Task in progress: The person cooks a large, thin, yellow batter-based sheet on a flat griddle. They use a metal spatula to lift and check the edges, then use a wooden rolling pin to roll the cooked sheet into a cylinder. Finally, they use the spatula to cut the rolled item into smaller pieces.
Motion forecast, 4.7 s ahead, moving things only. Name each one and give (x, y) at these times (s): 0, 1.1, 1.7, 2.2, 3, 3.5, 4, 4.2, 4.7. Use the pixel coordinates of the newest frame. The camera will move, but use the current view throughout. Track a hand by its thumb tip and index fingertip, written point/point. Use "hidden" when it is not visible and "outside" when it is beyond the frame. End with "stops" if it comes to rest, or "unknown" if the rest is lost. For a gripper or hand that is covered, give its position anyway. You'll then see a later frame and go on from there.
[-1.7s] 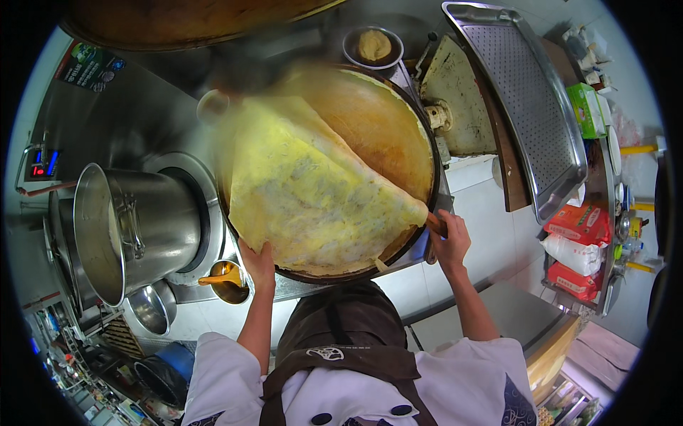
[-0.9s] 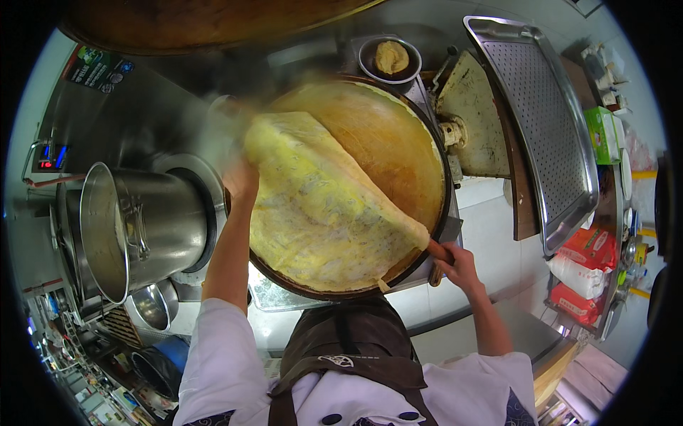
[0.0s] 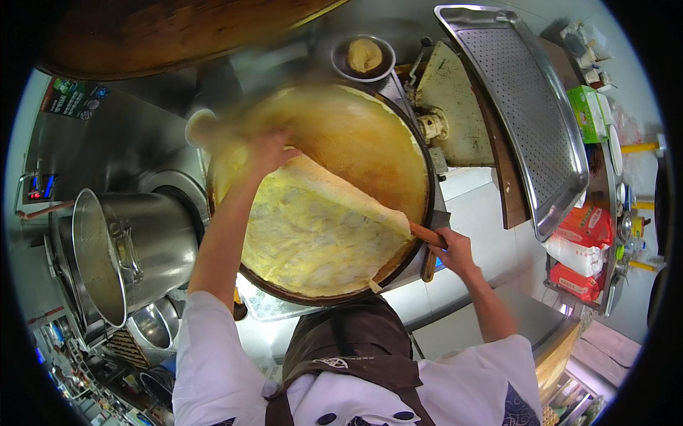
large thin yellow batter sheet: (312, 227) (311, 232) (313, 225) (319, 191) (318, 200) (314, 196) (304, 201) (324, 201) (324, 196)
long wooden rolling pin: (333, 184) (320, 199) (314, 205) (355, 111) (467, 180) (553, 118) (542, 82) (565, 102) (557, 93)
left hand: (293, 151)/(289, 135) (297, 181)/(293, 168) (290, 187)/(288, 176) (346, 161)/(345, 139) (298, 134)/(295, 141) (295, 126)/(288, 131) (275, 117)/(277, 117) (306, 130)/(297, 124) (289, 131)/(286, 128)
right hand: (432, 246)/(438, 235) (421, 259)/(426, 241) (429, 260)/(427, 253) (461, 173)/(465, 163) (478, 310)/(492, 309) (551, 205)/(562, 210) (559, 176)/(569, 165) (569, 185)/(583, 174) (355, 151)/(356, 132)

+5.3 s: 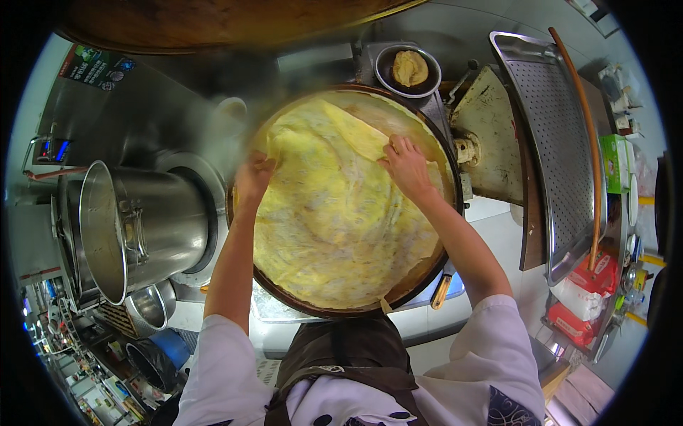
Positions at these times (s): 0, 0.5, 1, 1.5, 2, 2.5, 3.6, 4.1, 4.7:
large thin yellow batter sheet: (336, 211) (339, 205) (337, 198) (338, 199) (340, 201) (340, 205) (346, 206) (351, 212) (348, 206)
left hand: (270, 160)/(264, 163) (255, 151)/(248, 146) (294, 181)/(288, 165) (285, 201)/(269, 180) (283, 204)/(268, 181) (283, 210)/(275, 192) (377, 296)/(386, 296) (374, 291)/(383, 288) (379, 296)/(386, 290)
right hand: (384, 163)/(389, 157) (402, 138)/(405, 134) (350, 142)/(352, 119) (364, 139)/(373, 113) (406, 202)/(423, 180) (412, 233)/(420, 212) (405, 303)/(410, 290) (396, 317)/(399, 313) (439, 278)/(439, 262)

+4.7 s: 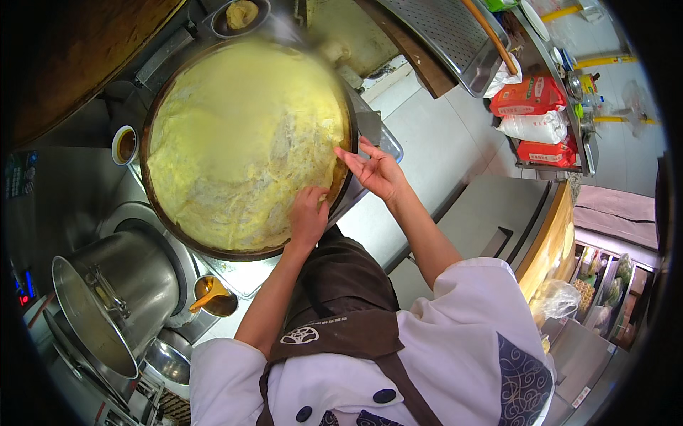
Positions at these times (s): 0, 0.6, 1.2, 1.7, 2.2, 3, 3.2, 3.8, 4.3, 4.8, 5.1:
metal spatula with wooden handle: (370, 130) (370, 130) (370, 130) (370, 130) (370, 130) (374, 144) (380, 147) (326, 128) (329, 122) (340, 104) (345, 102)
left hand: (324, 203)/(325, 193) (333, 168)/(331, 164) (318, 171)/(315, 166) (325, 193)/(318, 183) (329, 191)/(320, 188) (331, 191)/(334, 181) (325, 191)/(323, 182) (331, 189)/(328, 186) (337, 190)/(335, 189) (302, 202)/(302, 201) (286, 222)/(288, 219)
right hand: (361, 149)/(356, 140) (357, 159)/(352, 146) (346, 154)/(341, 151) (348, 157)/(341, 157) (347, 158)/(341, 154) (371, 163)/(385, 147) (377, 159)/(385, 152) (341, 151)/(342, 131) (336, 144)/(342, 130) (337, 113)/(347, 103) (342, 113)/(351, 107)

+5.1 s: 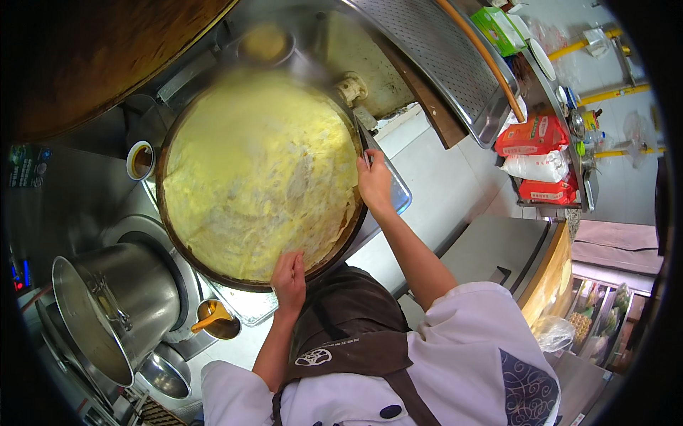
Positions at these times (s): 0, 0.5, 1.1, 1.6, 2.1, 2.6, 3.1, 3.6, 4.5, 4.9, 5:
metal spatula with wooden handle: (363, 147) (355, 120) (352, 146) (346, 134) (333, 115) (334, 119) (330, 93) (316, 90) stops
left hand: (299, 258)/(300, 255) (269, 311)/(272, 307) (273, 329)/(276, 327) (271, 326)/(274, 325) (271, 323)/(275, 323) (274, 325)/(278, 325) (288, 333)/(289, 333) (295, 335)/(294, 334) stops
right hand: (359, 157)/(368, 151) (353, 130)/(360, 123) (358, 160)/(361, 146) (353, 149)/(354, 138) (342, 130)/(342, 120) (340, 128)/(342, 119) (333, 105)/(336, 97) (320, 99)/(322, 91) (329, 109)/(325, 98) stops

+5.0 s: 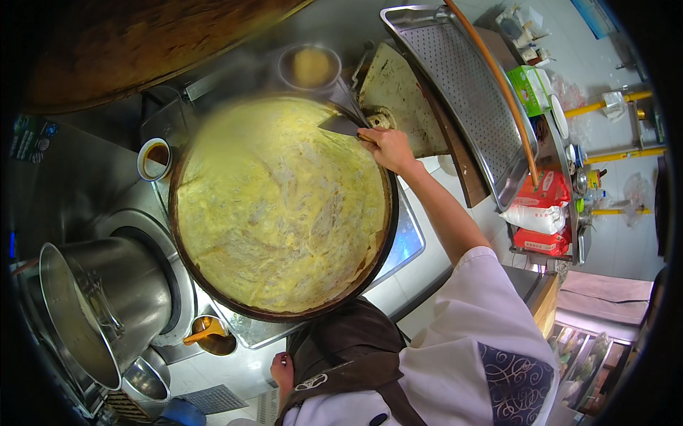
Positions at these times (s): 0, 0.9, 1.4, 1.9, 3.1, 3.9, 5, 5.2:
metal spatula with wooden handle: (349, 129) (335, 121) (334, 120) (322, 115) (325, 106) (347, 113) (254, 107) (266, 101)
right hand: (365, 144)/(361, 134) (352, 132)/(347, 122) (350, 133)/(345, 123) (337, 126)/(331, 115) (333, 114)/(333, 106) (354, 117)/(354, 108) (265, 114)/(262, 105) (272, 110)/(270, 100)

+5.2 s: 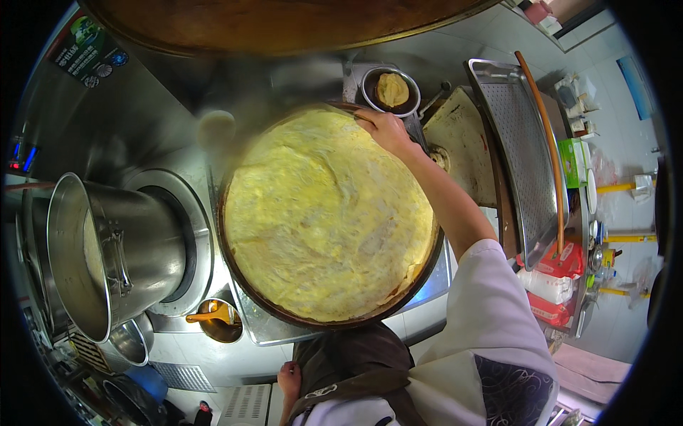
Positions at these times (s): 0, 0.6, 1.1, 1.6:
metal spatula with wooden handle: (351, 112) (353, 110) (339, 117) (333, 121)
right hand: (355, 122)/(355, 112) (358, 120)/(358, 110) (349, 124)/(348, 114) (345, 130)/(345, 122)

